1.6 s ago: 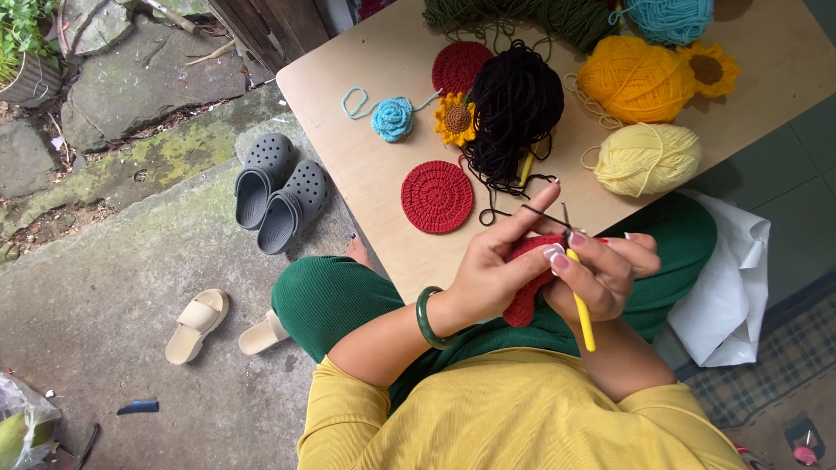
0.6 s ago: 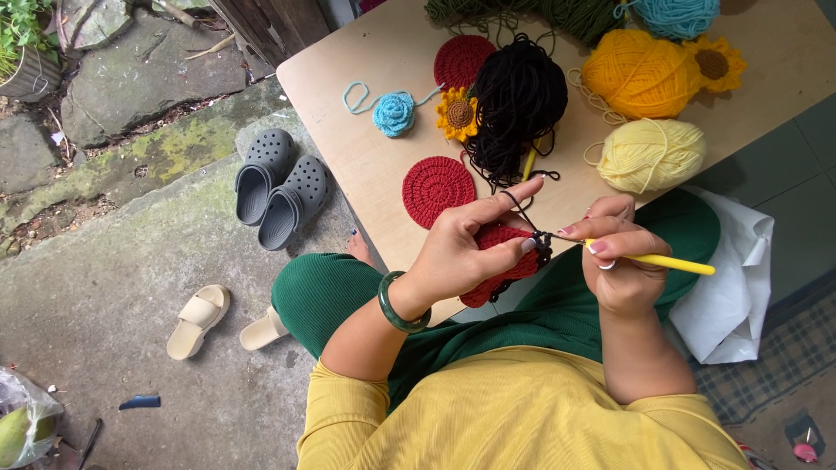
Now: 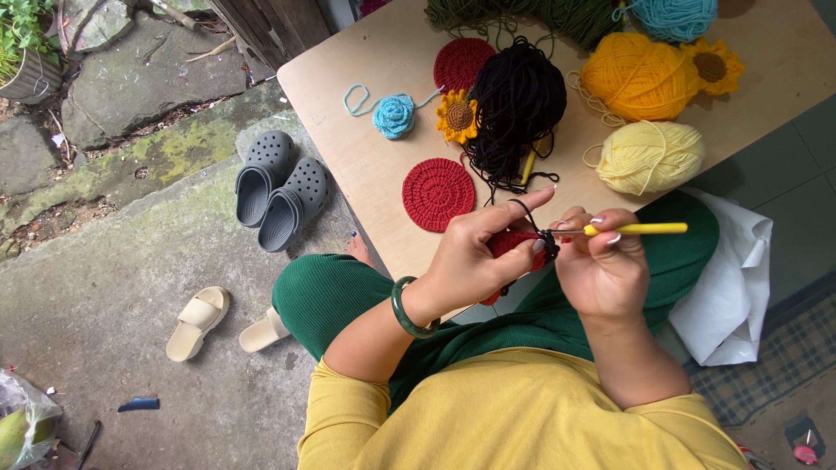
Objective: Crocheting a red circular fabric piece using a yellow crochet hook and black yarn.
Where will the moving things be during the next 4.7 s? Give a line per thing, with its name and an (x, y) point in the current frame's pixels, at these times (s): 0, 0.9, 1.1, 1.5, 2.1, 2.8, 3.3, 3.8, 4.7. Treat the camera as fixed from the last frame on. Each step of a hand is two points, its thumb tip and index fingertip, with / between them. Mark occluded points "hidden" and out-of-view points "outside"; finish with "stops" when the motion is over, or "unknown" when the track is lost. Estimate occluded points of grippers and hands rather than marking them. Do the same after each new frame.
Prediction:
yellow crochet hook: (630, 228) (657, 219) (663, 211) (677, 226) (597, 297) (637, 299) (647, 251) (631, 291) (600, 308)
red crocheted circle with black yarn edging: (515, 256) (528, 260) (520, 264) (517, 269) (529, 257) (517, 245) (530, 256) (519, 267) (531, 279)
left hand: (537, 244)/(547, 190) (549, 245)/(555, 209) (544, 249)/(554, 215) (537, 254)/(559, 230) (548, 237)/(549, 199) (533, 243)/(546, 214) (553, 261)/(563, 212) (548, 275)/(561, 221) (562, 263)/(563, 199)
right hand: (607, 237)/(596, 232) (635, 227)/(616, 227) (639, 226)/(618, 226) (621, 238)/(609, 237) (553, 267)/(553, 264) (582, 283)/(579, 269) (609, 253)/(594, 246) (580, 288)/(566, 278) (554, 275)/(566, 292)

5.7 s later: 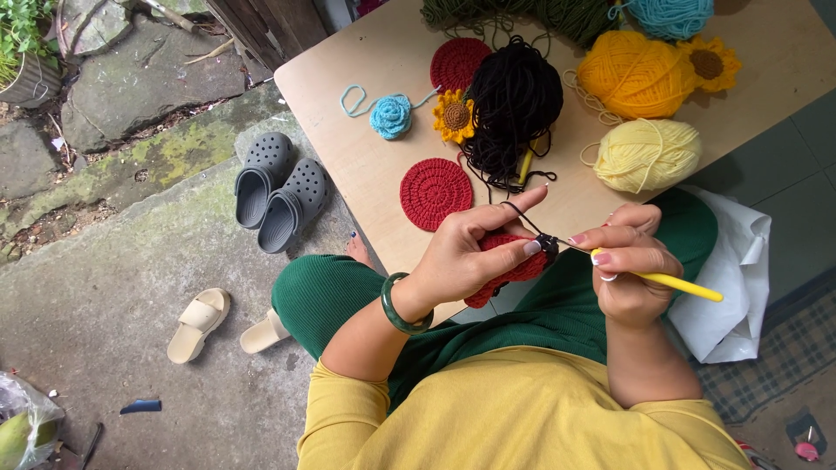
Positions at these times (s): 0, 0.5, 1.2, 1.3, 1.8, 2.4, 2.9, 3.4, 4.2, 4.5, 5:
yellow crochet hook: (653, 275) (663, 262) (631, 285) (609, 297) (643, 295) (665, 275) (661, 246) (643, 223) (632, 230) (629, 225) (603, 283)
red crocheted circle with black yarn edging: (507, 264) (510, 261) (526, 264) (529, 266) (529, 280) (513, 271) (506, 279) (503, 273) (542, 248) (540, 244) (541, 256)
left hand: (537, 247)/(541, 185) (541, 248)/(547, 191) (558, 254)/(557, 195) (559, 252)/(558, 195) (558, 266)/(557, 197) (548, 258)/(551, 196) (548, 273)/(562, 206) (540, 278)/(575, 230) (544, 252)/(562, 183) (539, 244)/(553, 187) (566, 256)/(563, 204)
right hand: (600, 268)/(593, 272) (617, 262)/(606, 259) (593, 281)/(582, 273) (570, 277)/(564, 274) (603, 285)/(596, 279) (626, 277)/(614, 267) (627, 252)/(609, 250) (622, 240)/(603, 241) (601, 232)/(585, 228) (600, 227)/(581, 220) (566, 249)/(563, 251)

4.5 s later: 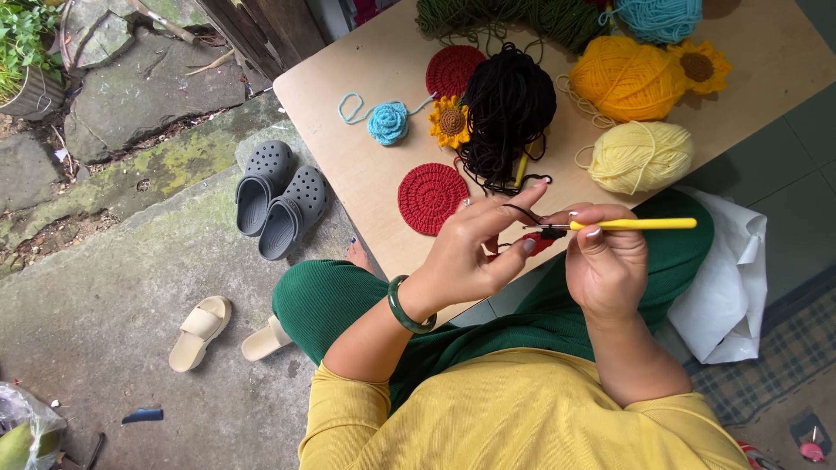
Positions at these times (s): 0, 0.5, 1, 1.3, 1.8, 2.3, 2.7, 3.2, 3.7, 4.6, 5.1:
yellow crochet hook: (623, 225) (599, 281) (624, 211) (622, 216) (627, 219) (631, 223) (630, 226) (647, 242) (621, 290) (594, 310) (655, 295)
red crocheted circle with black yarn edging: (536, 244) (537, 256) (519, 233) (517, 241) (517, 242) (522, 242) (520, 243) (519, 248) (517, 248) (520, 272) (513, 270)
left hand: (535, 244)/(547, 188) (561, 256)/(556, 204) (530, 231)/(517, 160) (534, 232)/(518, 159) (532, 234)/(517, 161) (532, 237)/(517, 161) (531, 237)/(518, 163) (524, 240)/(518, 169) (517, 234)/(514, 177) (546, 264)/(520, 168) (530, 265)/(523, 172)
right hand: (595, 226)/(576, 220) (561, 248)/(559, 251) (604, 215)/(592, 202) (604, 218)/(590, 206) (605, 223)/(591, 212) (608, 228)/(594, 216) (608, 231)/(593, 218) (605, 248)/(585, 239) (556, 279)/(555, 262) (548, 282)/(560, 275) (595, 293)/(586, 272)

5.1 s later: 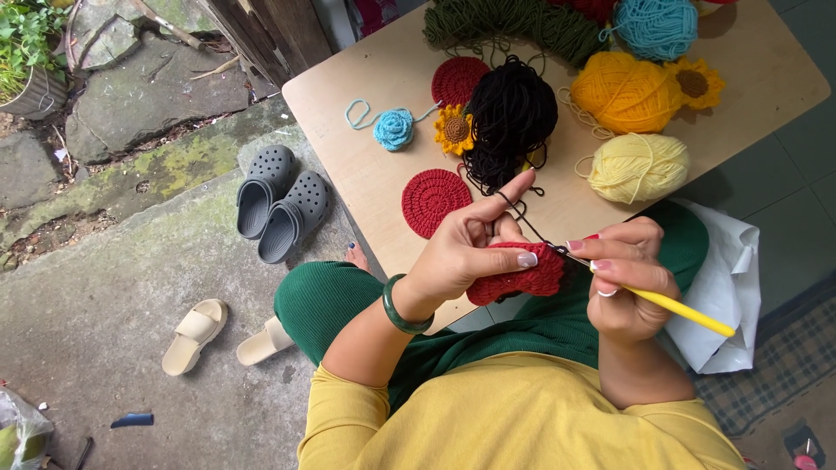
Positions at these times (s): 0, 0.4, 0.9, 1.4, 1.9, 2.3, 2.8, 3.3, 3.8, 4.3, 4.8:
yellow crochet hook: (656, 298) (653, 234) (628, 275) (587, 305) (635, 272) (643, 263) (644, 231) (585, 296) (630, 264) (636, 241) (640, 221)
red crocheted circle with black yarn edging: (517, 273) (524, 256) (530, 265) (526, 277) (520, 274) (513, 280) (522, 279) (528, 259) (535, 286) (530, 273) (521, 273)
left hand: (534, 268)/(528, 178) (535, 249)/(529, 175) (540, 263)/(542, 186) (547, 258)/(554, 210) (539, 253)/(537, 189) (532, 253)/(537, 194) (542, 260)/(553, 209) (551, 247)/(550, 199) (556, 254)/(558, 204) (548, 251)/(553, 209) (537, 254)/(551, 221)
right hand: (598, 295)/(589, 275) (631, 236)/(608, 234) (587, 276)/(567, 265) (541, 281)/(548, 281) (595, 269)/(592, 267) (600, 262)/(596, 260) (622, 241)/(607, 238) (559, 273)/(550, 274) (594, 262)/(587, 262) (610, 247)/(595, 241) (617, 233)/(604, 231)

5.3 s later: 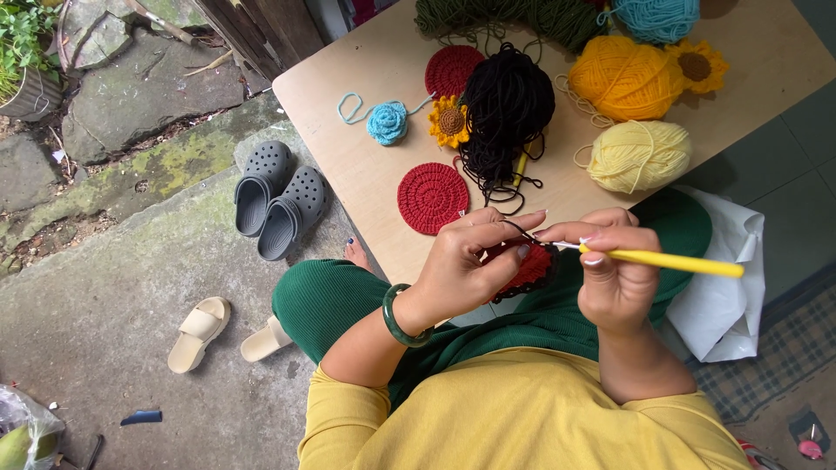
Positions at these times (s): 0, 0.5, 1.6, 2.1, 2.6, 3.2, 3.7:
yellow crochet hook: (649, 258) (602, 307) (633, 243) (623, 291) (572, 299) (644, 266) (651, 259)
red crocheted circle with black yarn edging: (521, 268) (525, 267) (525, 266) (528, 289) (521, 269) (512, 278) (507, 279)
left hand: (527, 248)/(541, 218) (543, 246)/(542, 200) (542, 256)/(548, 202) (552, 280)/(564, 220) (549, 254)/(547, 200) (533, 256)/(534, 193) (528, 253)/(538, 226)
right hand: (589, 262)/(587, 250) (548, 278)/(561, 267) (609, 253)/(592, 244) (578, 290)/(567, 274) (536, 265)/(540, 278) (600, 266)/(595, 263) (610, 259)/(608, 254)

